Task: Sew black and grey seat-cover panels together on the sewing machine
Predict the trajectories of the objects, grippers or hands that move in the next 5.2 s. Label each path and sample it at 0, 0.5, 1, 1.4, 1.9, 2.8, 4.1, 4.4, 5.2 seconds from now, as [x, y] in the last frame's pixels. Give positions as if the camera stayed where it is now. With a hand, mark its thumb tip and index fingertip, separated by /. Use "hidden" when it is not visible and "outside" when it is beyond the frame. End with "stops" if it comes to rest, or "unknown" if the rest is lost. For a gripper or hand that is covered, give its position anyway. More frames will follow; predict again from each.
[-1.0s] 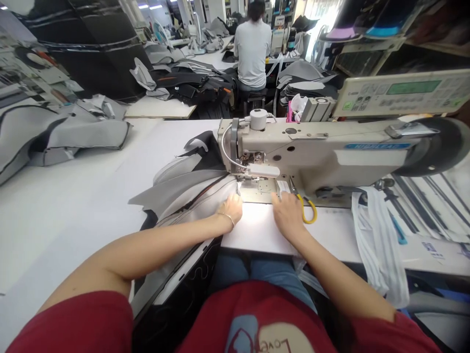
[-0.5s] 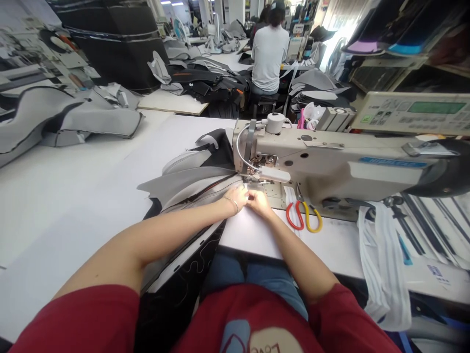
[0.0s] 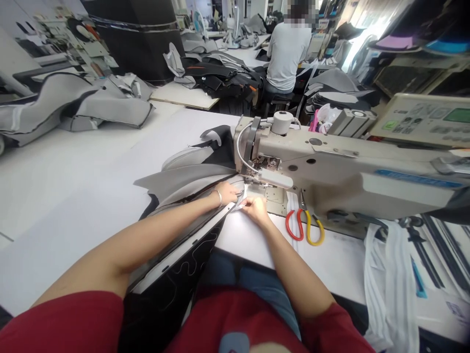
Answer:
black and grey seat cover with orange stripe: [192, 198] [191, 204] [194, 206] [199, 203] [196, 203] [195, 200] [199, 189] [196, 189] [126, 187]
left hand: [234, 198]/[239, 198] [238, 204]/[242, 203] [240, 199]/[241, 200] [244, 196]/[242, 196] [242, 202]/[240, 203] unknown
right hand: [239, 205]/[240, 207] [247, 200]/[243, 196] [245, 199]/[241, 194] [247, 195]/[241, 184] [248, 199]/[246, 201] [246, 203]/[241, 206] [247, 199]/[246, 186] [247, 200]/[244, 189] [228, 186]/[217, 171]

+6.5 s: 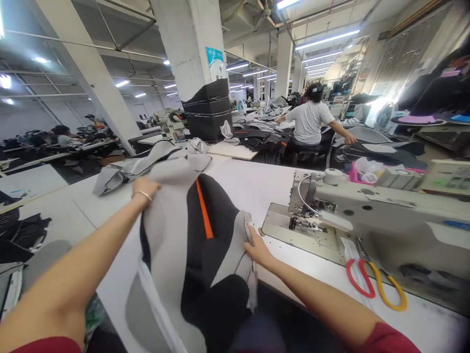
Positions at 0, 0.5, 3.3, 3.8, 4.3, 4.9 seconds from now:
black and grey seat cover with orange stripe: [202, 250] [200, 260] hidden hidden [209, 279] [209, 279]
left hand: [164, 186]/[156, 185] [195, 195]/[192, 192] unknown
right hand: [248, 244]/[244, 226] [251, 301]/[241, 298] unknown

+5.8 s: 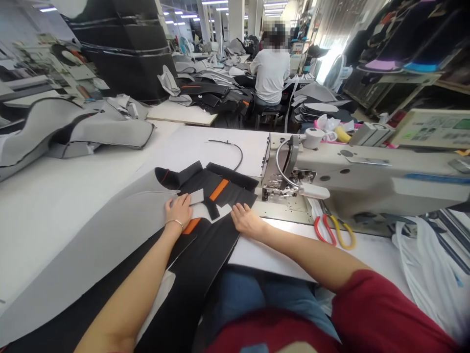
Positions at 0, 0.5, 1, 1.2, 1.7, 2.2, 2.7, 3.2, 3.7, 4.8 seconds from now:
black and grey seat cover with orange stripe: [187, 270] [187, 270] [187, 270] [187, 276] [186, 275] [195, 286] [202, 287] [193, 282] [196, 285] [199, 316]
grey and black side panel: [103, 245] [117, 241] [144, 173] [164, 212] [169, 207] [168, 214] [178, 222] [182, 223] [185, 222] [199, 235]
left hand: [189, 207]/[193, 196] [161, 189]/[161, 195] [221, 176]/[221, 168] [245, 203]/[249, 197] [248, 206]/[251, 201] [251, 204]/[252, 201] [261, 204]/[261, 203] [263, 204]/[261, 204] [265, 206]/[263, 208] [260, 218]/[256, 214]
right hand: [238, 220]/[232, 211] [235, 228]/[231, 214] [234, 231]/[226, 219] [235, 230]/[228, 220] [235, 230]/[229, 221] [241, 232]/[235, 228] [257, 234]/[250, 229] [258, 235]/[253, 232] [260, 234]/[256, 232] unknown

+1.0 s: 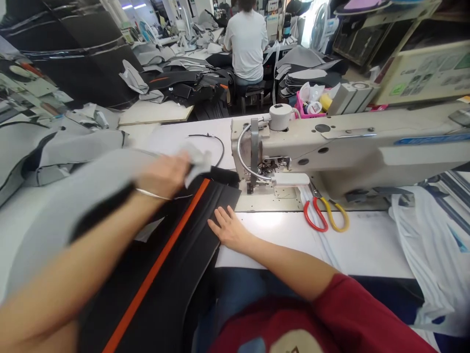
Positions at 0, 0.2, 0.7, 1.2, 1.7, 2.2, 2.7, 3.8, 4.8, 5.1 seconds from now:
black and grey seat cover with orange stripe: [162, 265] [184, 281] [184, 277] [194, 289] [201, 294] [190, 290] [192, 294] [194, 332] [203, 310] [206, 313]
grey and black side panel: [88, 196] [131, 231] [136, 224] [137, 232] [149, 239] [153, 239] [157, 236] [172, 249] [188, 236] [187, 241]
left hand: [191, 178]/[191, 169] [228, 200]/[233, 193] [232, 203]/[236, 196] [235, 200]/[237, 196] [245, 198]/[246, 196] [247, 198]/[246, 198] [250, 200]/[249, 201] [242, 216]/[239, 211] [240, 212]/[244, 209] [243, 213]/[248, 211]
right hand: [218, 232]/[209, 221] [219, 232]/[211, 222] [218, 232]/[212, 223] [226, 232]/[221, 229] [243, 232]/[236, 227] [244, 232]/[240, 229] [246, 231]/[243, 229] unknown

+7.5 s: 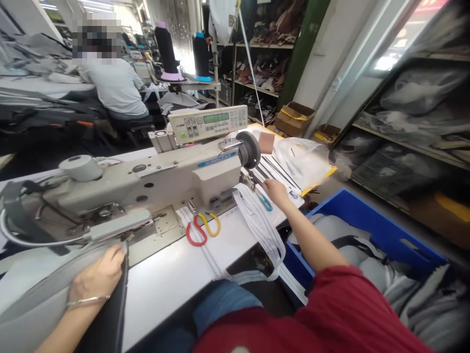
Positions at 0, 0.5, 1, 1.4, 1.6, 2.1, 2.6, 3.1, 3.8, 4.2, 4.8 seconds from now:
black and grey seat cover with orange stripe: [110, 319] [110, 319] [110, 319] [110, 319] [110, 319] [110, 319] [110, 319] outside outside outside outside
grey and black side panel: [48, 289] [26, 302] outside outside outside outside outside outside outside outside outside
white plastic strip with black edge: hidden hidden [273, 178] [166, 295] [159, 295] [155, 296] [150, 299] [123, 309] [117, 321] stops
left hand: [115, 264]/[130, 256] [118, 259]/[125, 253] [117, 268]/[122, 267] [117, 276]/[125, 267] [104, 279]/[122, 264] [115, 282]/[121, 265] [112, 269]/[118, 264] [102, 269]/[110, 269] [109, 270]/[115, 267] [110, 270]/[116, 268] [107, 278]/[118, 266]
right hand: [263, 186]/[262, 189] [260, 189]/[262, 185] [244, 188]/[245, 187] [146, 266]/[146, 270] [144, 267]/[150, 270] [147, 268]/[152, 272] [141, 274]/[147, 277] [118, 278]/[121, 279] [115, 293]/[118, 294] [116, 293]/[119, 294] [122, 284]/[122, 287]

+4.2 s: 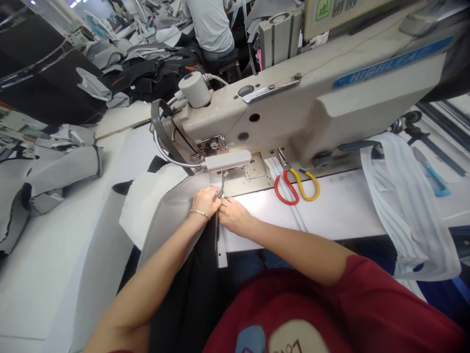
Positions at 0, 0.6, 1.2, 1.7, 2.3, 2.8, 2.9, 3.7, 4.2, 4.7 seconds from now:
black and grey seat cover with orange stripe: [191, 284] [184, 287] [187, 299] [191, 290] [171, 316] [173, 321] [179, 314] [183, 296] [188, 300] [145, 314]
grey and black side panel: [165, 208] [160, 208] [165, 212] [167, 207] [162, 198] [161, 199] [167, 201] [174, 207] [178, 202] [180, 215]
white plastic strip with black edge: [222, 235] [221, 234] [223, 236] [227, 226] [224, 220] hidden hidden hidden hidden hidden
left hand: [216, 198]/[219, 197] [215, 203]/[220, 197] [215, 198]/[222, 195] [217, 187]/[223, 185] [201, 196]/[202, 196] [204, 191]/[207, 195] [207, 194]/[211, 198] [217, 205]/[223, 207] [224, 197]/[227, 197] [172, 192]/[160, 193]
right hand: [220, 216]/[222, 217] [224, 212]/[224, 213] [220, 213]/[223, 217] [225, 199]/[229, 204] [218, 202]/[219, 202] [200, 275]/[201, 272] [206, 274]/[207, 271] [218, 265]/[215, 263] [220, 249]/[216, 250] [193, 201]/[184, 184]

